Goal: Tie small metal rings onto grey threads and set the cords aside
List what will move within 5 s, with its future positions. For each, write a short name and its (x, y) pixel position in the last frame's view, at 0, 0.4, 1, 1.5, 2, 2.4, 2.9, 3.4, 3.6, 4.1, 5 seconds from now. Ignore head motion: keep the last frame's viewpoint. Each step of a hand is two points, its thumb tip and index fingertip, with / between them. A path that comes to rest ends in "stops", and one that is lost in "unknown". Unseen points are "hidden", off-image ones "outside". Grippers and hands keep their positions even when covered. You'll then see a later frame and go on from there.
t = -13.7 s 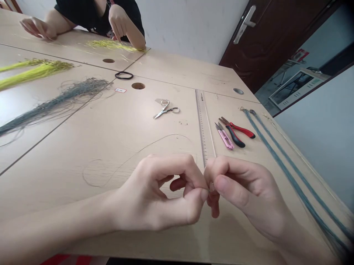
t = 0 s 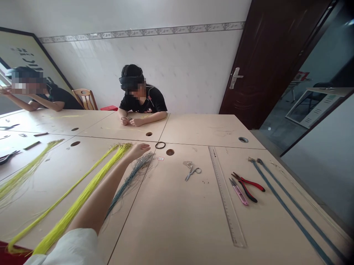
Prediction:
left hand: (150, 147)/(149, 147) (145, 171)/(132, 163) (131, 192)/(123, 185) (127, 196)/(130, 188) (130, 197)/(130, 188) (129, 196)/(130, 187) stops

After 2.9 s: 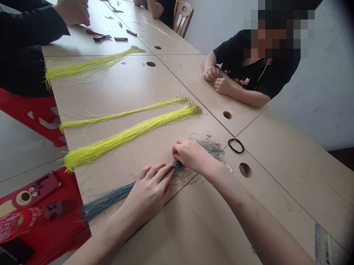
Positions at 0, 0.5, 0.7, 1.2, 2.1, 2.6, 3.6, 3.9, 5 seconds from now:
single grey thread: hidden hidden hidden hidden (192, 142) hidden hidden outside outside
right hand: (176, 153)/(175, 157) (178, 148)/(177, 151) (176, 148)/(175, 151) (178, 148)/(176, 151) (204, 119)/(200, 120) unknown

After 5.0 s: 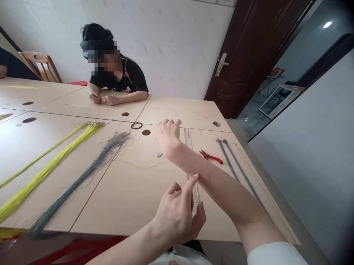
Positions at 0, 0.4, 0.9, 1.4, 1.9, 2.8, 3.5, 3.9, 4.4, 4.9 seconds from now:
single grey thread: (147, 167) (145, 167) hidden hidden hidden (176, 189) (191, 192) (218, 191) (197, 182) (196, 180)
left hand: (197, 202)/(198, 176) (174, 184)/(174, 168) (143, 178)/(138, 165) (144, 165)/(144, 154) (188, 181)/(191, 167) (229, 234)/(223, 201) (222, 220)/(230, 224) (204, 149)/(209, 152) (199, 151)/(200, 156) (194, 149)/(195, 156)

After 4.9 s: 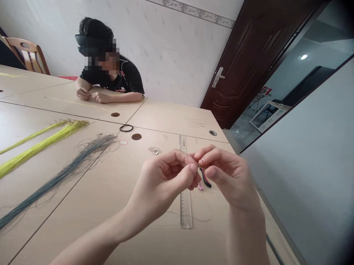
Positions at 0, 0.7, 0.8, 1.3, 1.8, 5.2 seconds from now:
right hand: (207, 170)/(202, 166) (203, 170)/(201, 172) (203, 170)/(200, 172) (204, 172)/(201, 174) (202, 173)/(202, 176) unknown

